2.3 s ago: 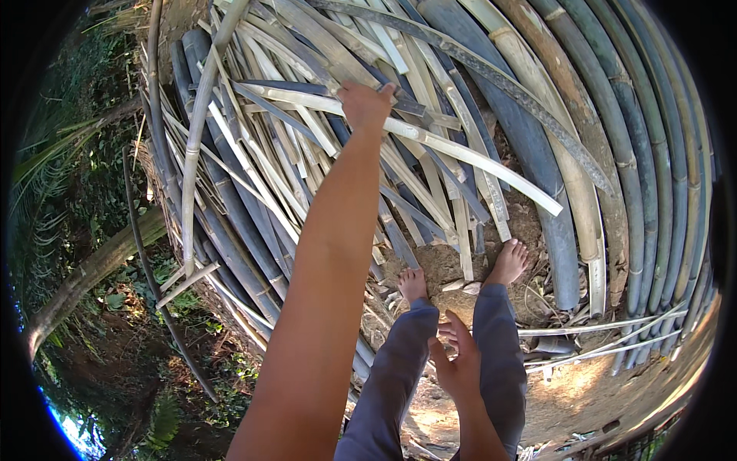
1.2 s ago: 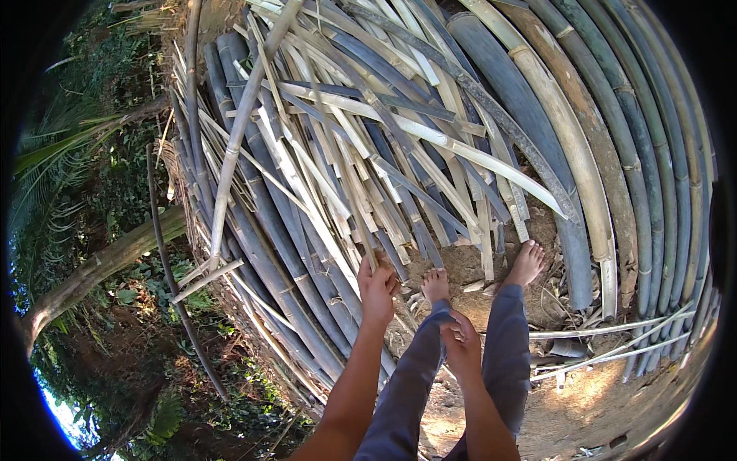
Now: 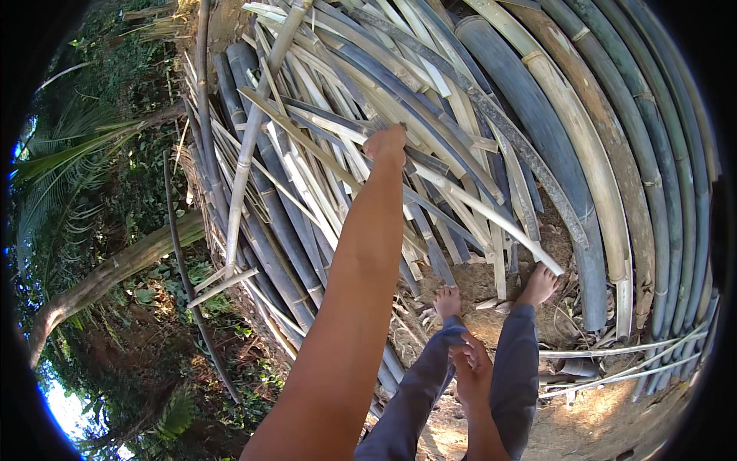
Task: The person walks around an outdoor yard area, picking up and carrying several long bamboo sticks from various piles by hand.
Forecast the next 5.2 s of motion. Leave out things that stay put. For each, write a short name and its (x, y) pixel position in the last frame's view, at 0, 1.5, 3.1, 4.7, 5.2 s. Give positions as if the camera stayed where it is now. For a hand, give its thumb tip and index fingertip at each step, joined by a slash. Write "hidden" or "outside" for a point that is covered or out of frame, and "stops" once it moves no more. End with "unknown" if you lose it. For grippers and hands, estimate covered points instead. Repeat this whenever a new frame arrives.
dark bamboo slat with a pale node: (363, 131) (358, 258) (503, 313) outside outside
dark blue-grey bamboo slat: hidden hidden (439, 257) (455, 406) (458, 405)
long white bamboo strip: (443, 184) (404, 155) (386, 104) stops
left hand: (396, 130)/(376, 148) (405, 373)/(413, 387) (441, 371)/(457, 376) (466, 322)/(486, 328) (442, 315)/(465, 320)
right hand: (455, 352)/(461, 338) (471, 230)/(487, 206) outside outside outside

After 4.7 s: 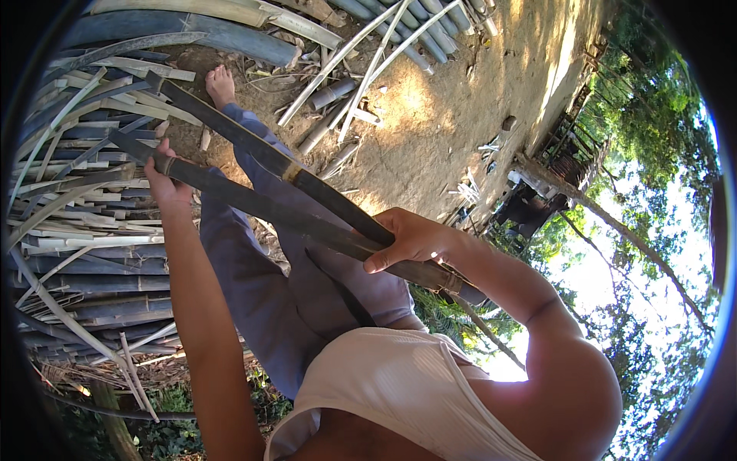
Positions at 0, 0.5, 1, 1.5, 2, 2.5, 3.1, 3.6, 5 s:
wide tan bamboo slat: (67, 196) (67, 196) (67, 196) (67, 196) (67, 196) (67, 196) (64, 228) (98, 300) (108, 213)
dark bamboo slat with a pale node: (288, 171) (261, 137) (133, 95) (46, 248) (104, 201) (118, 138) (120, 123) (112, 145) (155, 129)
dark blue-grey bamboo slat: (271, 210) (267, 207) (159, 180) (81, 235) (54, 212) stops
narrow tan bamboo slat: hidden hidden (100, 270) (133, 327) (110, 313) (101, 171) (104, 156) (103, 198) (147, 183)
left hand: (151, 156)/(164, 143) (146, 175)/(158, 158) (179, 294)/(189, 287) (228, 349)/(237, 342) (207, 330)/(218, 322) (167, 220)/(181, 215) (126, 212)/(133, 202) (189, 287)/(200, 267) (210, 263)/(224, 248)
right hand: (366, 272)/(355, 246) (366, 273)/(358, 245) (310, 254)/(296, 226) (127, 272)/(140, 259) (160, 260)/(158, 251) (149, 190)/(142, 161) (169, 199)/(177, 194) (200, 253)/(201, 241) (208, 240)/(201, 224)

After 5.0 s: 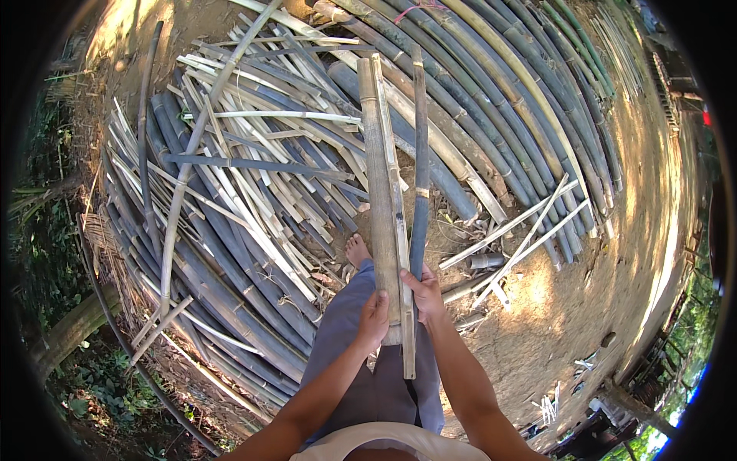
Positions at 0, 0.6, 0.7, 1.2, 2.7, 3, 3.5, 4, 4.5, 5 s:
wide tan bamboo slat: (378, 190) (420, 214) (431, 214) (520, 225) (508, 222) stops
dark bamboo slat with a pale node: (421, 184) (430, 205) (443, 209) (530, 225) (502, 207) stops
narrow tan bamboo slat: (395, 207) (419, 231) (429, 234) (520, 238) hidden hidden hidden hidden hidden hidden
long white bamboo strip: (286, 114) (286, 114) (286, 114) (286, 114) (286, 114) (298, 123) (290, 160) (304, 135) stops
thin pale bamboo strip: hidden hidden hidden hidden (222, 149) (250, 154) (266, 164) (236, 157) stops
bamboo slat, cream inside and dark grey outside: hidden hidden hidden hidden hidden hidden (208, 131) (218, 144) (217, 157) (226, 158)
left hand: (384, 292)/(396, 294) (421, 311)/(415, 294) (426, 313)/(420, 296) (448, 299)/(437, 284) (264, 210)/(257, 219) (289, 182)/(295, 185) (340, 211)/(344, 216) (231, 175)/(240, 184) (223, 181)/(227, 184) (298, 264)/(297, 263)
right hand: (403, 272)/(403, 261) (414, 283)/(415, 267) (423, 284)/(424, 269) (505, 268)/(508, 261) (369, 153)/(367, 133) (347, 133)/(350, 129) (356, 192)/(356, 198) (368, 221)/(372, 211) (370, 233)/(372, 225) (284, 204)/(279, 214)

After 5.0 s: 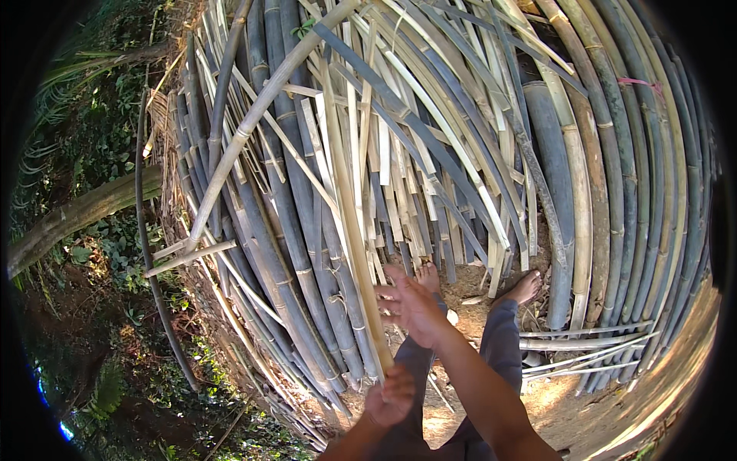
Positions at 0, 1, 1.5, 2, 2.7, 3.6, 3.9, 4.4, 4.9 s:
bamboo slat, cream inside and dark grey outside: (355, 236) (437, 348) (468, 401) (436, 450) (469, 456) (445, 436) (452, 431) outside outside
left hand: (386, 374)/(385, 371) (323, 214)/(333, 222) (464, 191)/(435, 183) unknown
right hand: (403, 278)/(387, 275) (504, 407)/(513, 405) (465, 452)/(464, 451) (360, 460)/(352, 460) outside outside outside outside outside

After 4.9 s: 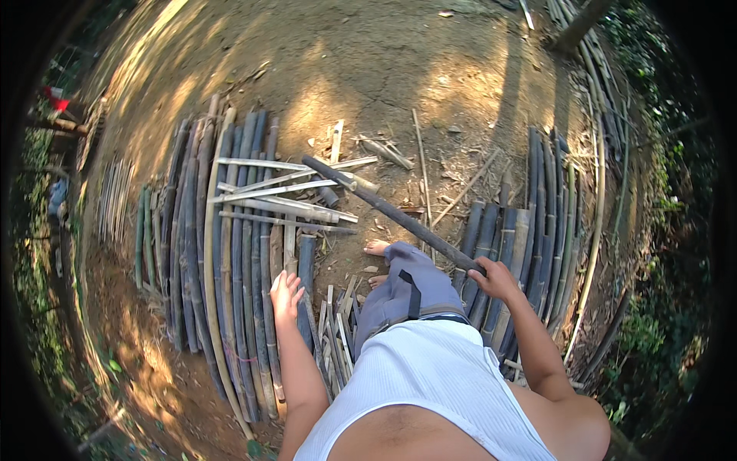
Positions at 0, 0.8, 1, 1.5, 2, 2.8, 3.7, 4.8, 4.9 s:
bamboo slat, cream inside and dark grey outside: (397, 216) (316, 311) (316, 315) (318, 305) (319, 384) hidden hidden hidden hidden
bamboo slat, pale inside and dark green outside: hidden hidden hidden hidden hidden (404, 391) (414, 353) (375, 342) (376, 342)
left hand: (283, 273)/(284, 272) (253, 351)/(258, 337) (276, 358)/(280, 349) (434, 340)/(438, 334) (428, 341)/(431, 334) (433, 349)/(436, 340) (419, 334)/(423, 334) (417, 344)/(413, 337) (417, 342)/(413, 335)
right hand: (471, 273)/(475, 266) (451, 250)/(444, 235) (427, 225)/(420, 207) (335, 229)/(323, 221) (315, 352)/(301, 350) (335, 286)/(330, 284) (381, 291)/(381, 286) (352, 306)/(352, 298) (351, 305)/(351, 297)

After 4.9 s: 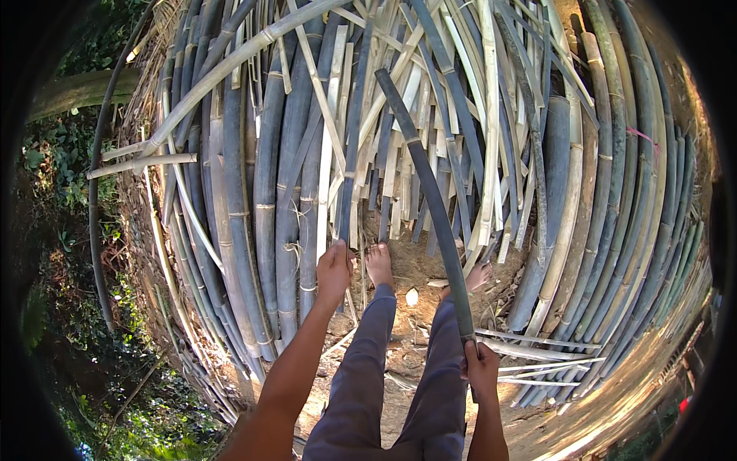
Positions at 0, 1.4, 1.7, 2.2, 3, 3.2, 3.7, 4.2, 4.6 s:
bamboo slat, pale inside and dark green outside: (434, 202) (449, 291) (453, 291) (445, 291) (543, 399) (541, 347) stops
narrow bamboo strip, white with dark back: (356, 121) (410, 86) (410, 86) (410, 86) (390, 131) (388, 136) (388, 177) stops
bamboo slat, white with blue-black back: (328, 138) (328, 138) (328, 138) (328, 138) (328, 138) (328, 138) (334, 163) (348, 176) (413, 166)
left hand: (345, 240)/(356, 256) (439, 176)/(463, 190) (436, 173)/(461, 191) (431, 167)/(458, 188) (415, 246)/(413, 245) (393, 239)/(388, 237) (347, 184)/(334, 176) (360, 217)/(351, 216) (385, 259)/(390, 263)
right hand: (470, 345)/(468, 356) (464, 435)/(453, 446) (472, 432)/(471, 431) (474, 429)/(474, 429) (503, 424)/(498, 423) (494, 418)/(491, 421) (491, 386)/(500, 376) (487, 373)/(495, 360) (392, 299)/(393, 287)

